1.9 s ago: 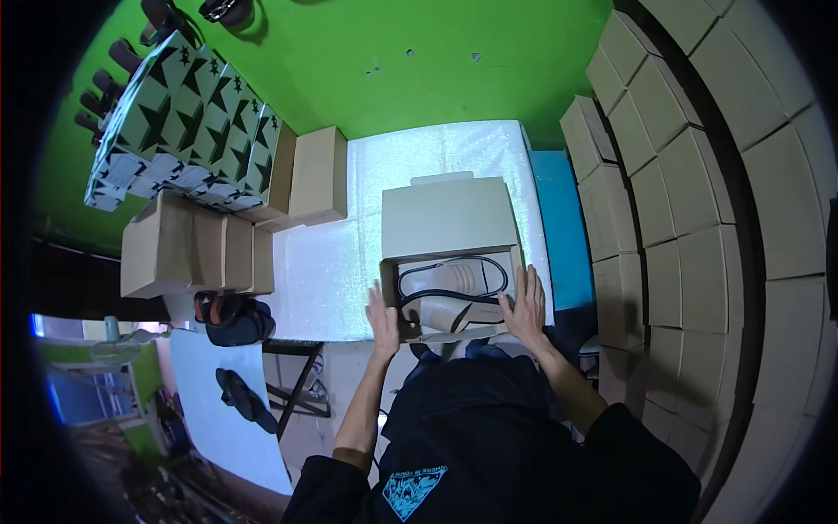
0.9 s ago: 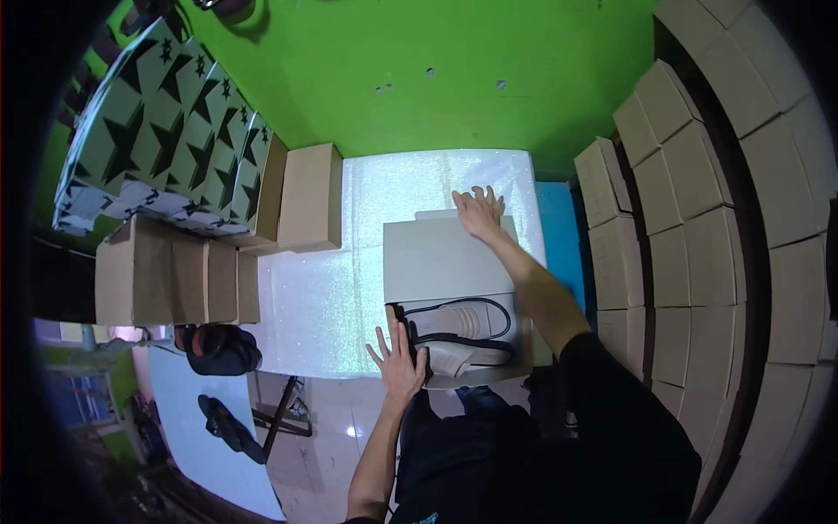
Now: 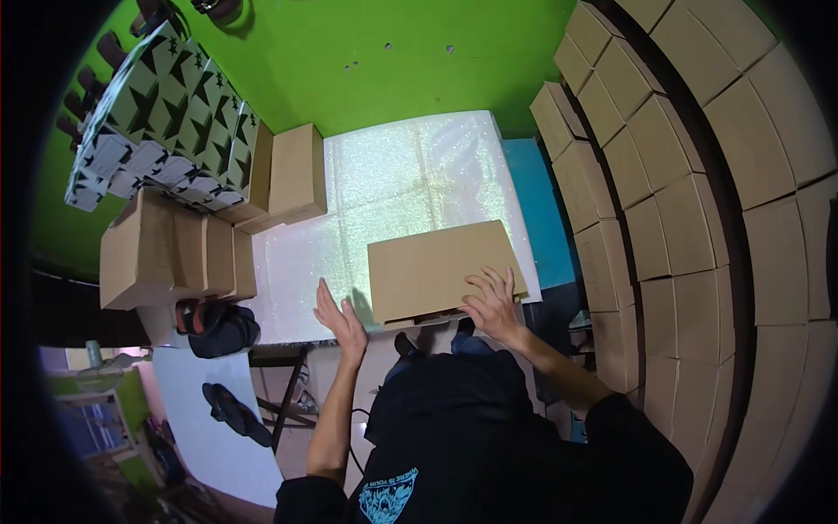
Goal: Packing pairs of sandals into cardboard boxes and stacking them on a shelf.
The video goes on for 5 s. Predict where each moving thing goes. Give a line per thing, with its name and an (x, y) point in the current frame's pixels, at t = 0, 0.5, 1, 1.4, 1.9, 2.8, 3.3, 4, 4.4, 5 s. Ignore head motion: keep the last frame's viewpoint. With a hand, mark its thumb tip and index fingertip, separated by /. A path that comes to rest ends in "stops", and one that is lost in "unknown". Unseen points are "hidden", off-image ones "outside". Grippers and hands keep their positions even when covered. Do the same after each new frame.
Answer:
brown cardboard shoebox: (443, 271) (442, 270) (427, 266) (409, 274) (448, 374) outside (580, 504) (608, 483) (610, 477) (615, 468)
left hand: (345, 300)/(322, 280) (431, 323)/(428, 290) (408, 316)/(402, 312) (384, 329)/(376, 324) (395, 412)/(391, 411) outside (537, 508)/(540, 509) (585, 490)/(587, 487) (568, 474)/(591, 471) (581, 463)/(606, 460)
right hand: (465, 309)/(469, 301) (477, 314)/(479, 280) (460, 302)/(471, 295) (443, 322)/(454, 316) (482, 407)/(490, 408) outside (574, 510)/(579, 514) (568, 494)/(594, 491) (591, 493)/(598, 490) (599, 485)/(608, 478)

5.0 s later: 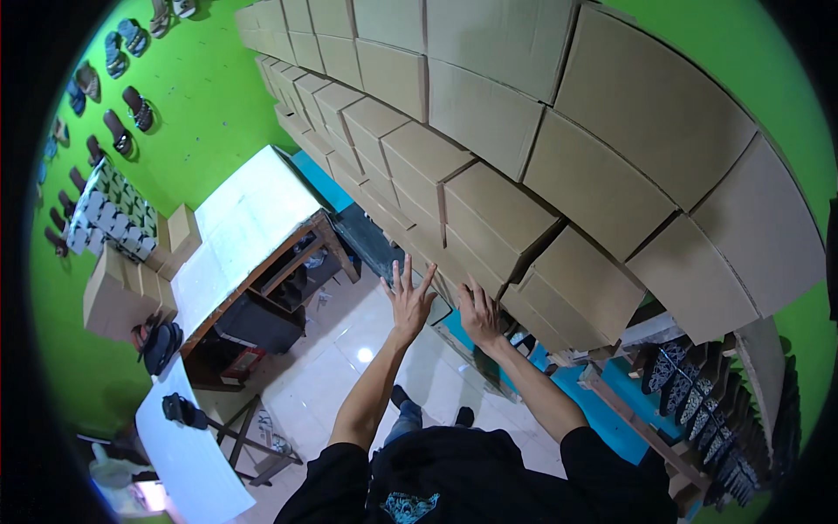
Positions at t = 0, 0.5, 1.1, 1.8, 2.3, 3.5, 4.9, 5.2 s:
brown cardboard shoebox: (113, 293) (113, 293) (113, 293) (113, 293) (113, 293) (111, 293) (244, 236) (247, 242)
left hand: (435, 298)/(434, 266) (420, 304)/(414, 267) (433, 293)/(434, 261) (356, 341)/(332, 306) (206, 350)/(177, 326) (109, 334)/(93, 311) (233, 267)/(224, 253) (255, 262)/(249, 253)
right hand: (465, 301)/(463, 285) (436, 327)/(433, 301) (446, 321)/(440, 295) (382, 313)/(375, 290) (223, 308)/(212, 290) (123, 287)/(106, 276) (263, 235)/(260, 223) (237, 212)/(238, 210)

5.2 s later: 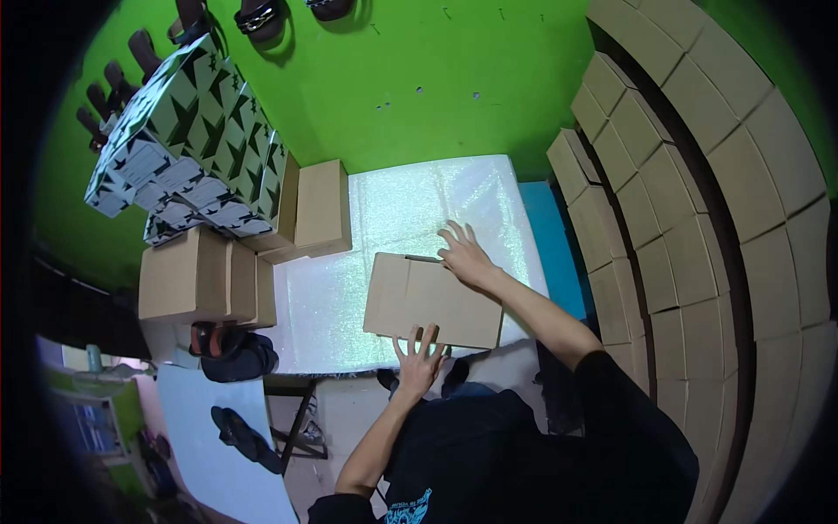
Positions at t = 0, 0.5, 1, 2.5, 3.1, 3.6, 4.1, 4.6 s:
brown cardboard shoebox: (433, 301) (440, 282) (451, 299) (431, 305) (425, 290) (427, 273) (426, 280) (434, 294)
left hand: (444, 358)/(443, 343) (441, 340)/(429, 321) (474, 368)/(456, 332) (393, 290)/(397, 275) (386, 239)/(378, 239) (371, 259)/(365, 250) (368, 316)/(358, 296) (361, 334)/(358, 335)
right hand: (444, 261)/(445, 255) (461, 244)/(462, 238) (470, 265)/(454, 249) (449, 292)/(455, 281) (455, 240)/(470, 237) (458, 190)/(468, 173) (488, 309)/(502, 296) (504, 313)/(512, 317)

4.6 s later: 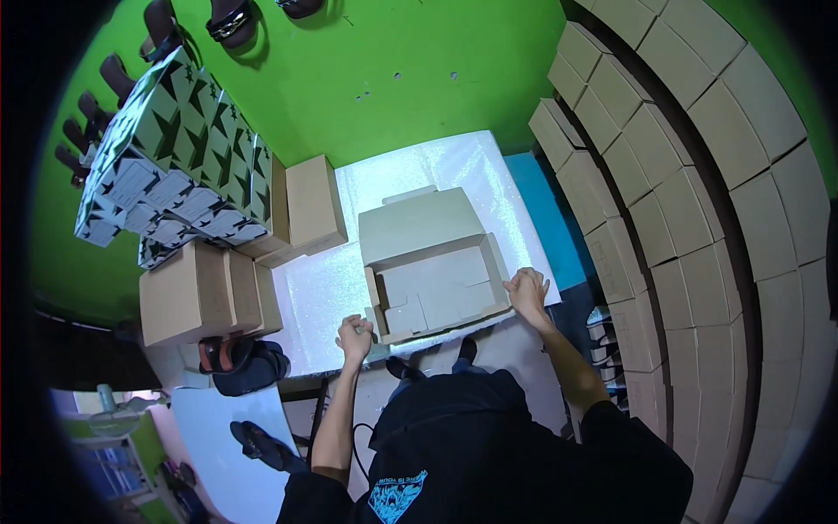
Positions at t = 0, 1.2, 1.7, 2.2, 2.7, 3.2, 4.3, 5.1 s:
brown cardboard shoebox: (435, 275) (446, 290) stops
left hand: (368, 326)/(365, 326) (418, 354)/(391, 342) (389, 322)/(377, 316) (396, 319)/(392, 300) (392, 315)/(365, 295) (394, 313)/(364, 293) unknown
right hand: (506, 286)/(514, 288) (505, 328)/(524, 293) unknown

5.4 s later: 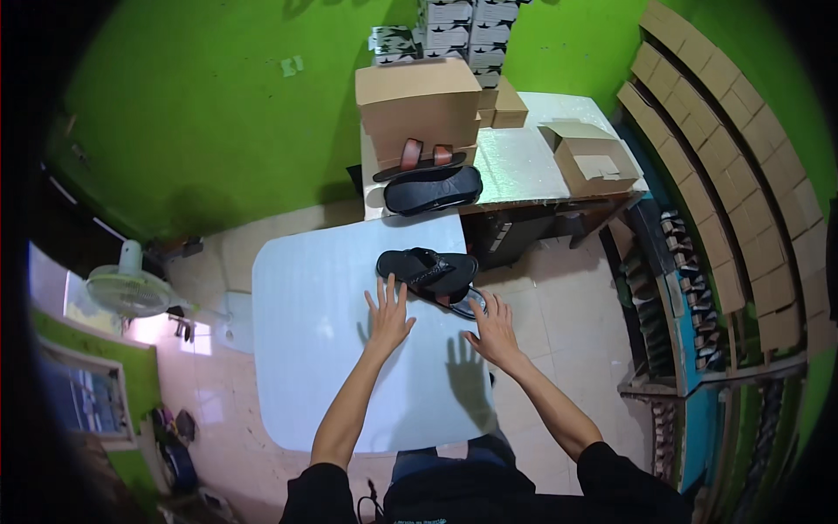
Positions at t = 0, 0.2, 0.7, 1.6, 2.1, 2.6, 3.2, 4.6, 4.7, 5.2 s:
black flip-flop: (427, 269) (423, 272) (402, 359) stops
black sandal with brown straps: (456, 300) (456, 300) (456, 300) (456, 300) (439, 283) (443, 286) (464, 294) (423, 281) (450, 284) (593, 363)
black sandal with brown straps: (420, 161) (420, 161) (420, 161) (410, 185) (367, 291) (366, 305) (407, 290) (378, 301) (392, 303) (554, 361)
left hand: (413, 319)/(403, 287) (421, 299)/(418, 276) (403, 378)/(398, 372) (379, 215)/(370, 184) (360, 294)/(363, 284) (363, 302)/(355, 293) (422, 291)/(414, 281) (385, 321)/(375, 306) (402, 322)/(396, 302) (539, 371)/(542, 349)
right hand: (466, 334)/(473, 300) (455, 305)/(463, 258) (443, 339)/(442, 299) (438, 195)/(434, 187) (446, 285)/(438, 266) (457, 284)/(446, 275) (478, 284)/(467, 272) (442, 295)/(429, 271) (471, 304)/(467, 279) (604, 367)/(611, 346)

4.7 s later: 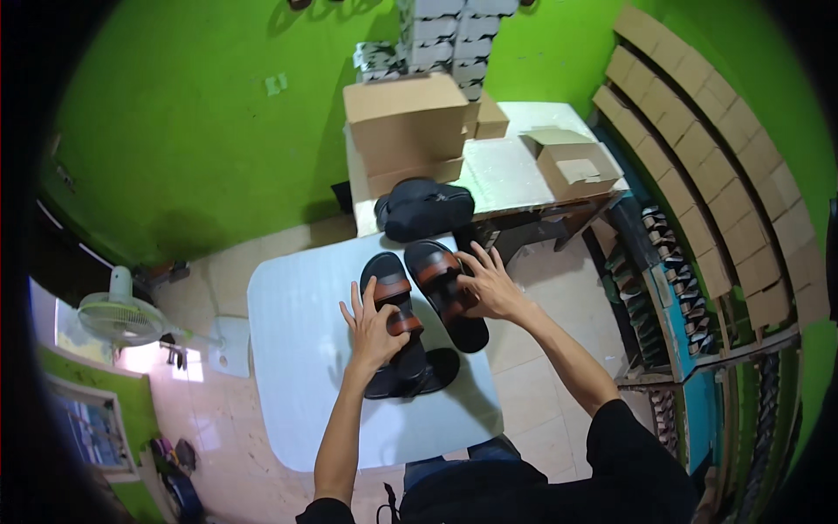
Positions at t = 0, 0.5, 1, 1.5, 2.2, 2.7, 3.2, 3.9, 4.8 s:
black sandal with brown straps: (446, 295) (597, 357) (666, 298) (667, 210) (629, 123) (616, 127) (592, 154) (572, 164) (571, 166)
black sandal with brown straps: (394, 318) (546, 358) (623, 299) (619, 199) (581, 165) (562, 178) (565, 187) (568, 199) (568, 199)
left hand: (405, 336)/(397, 317) (542, 369)/(542, 348) (619, 305)/(628, 285) (611, 203)/(622, 189) (575, 159)/(584, 158) (561, 173)/(570, 170) (575, 144)/(569, 121) (565, 175)/(559, 162) (551, 174)/(536, 162)
right hand: (469, 312)/(464, 289) (602, 359)/(607, 338) (671, 306)/(676, 289) (672, 211)/(676, 198) (636, 124)/(637, 114) (622, 129)/(621, 118) (609, 154)/(597, 146) (592, 173)/(582, 165) (601, 173)/(604, 160)

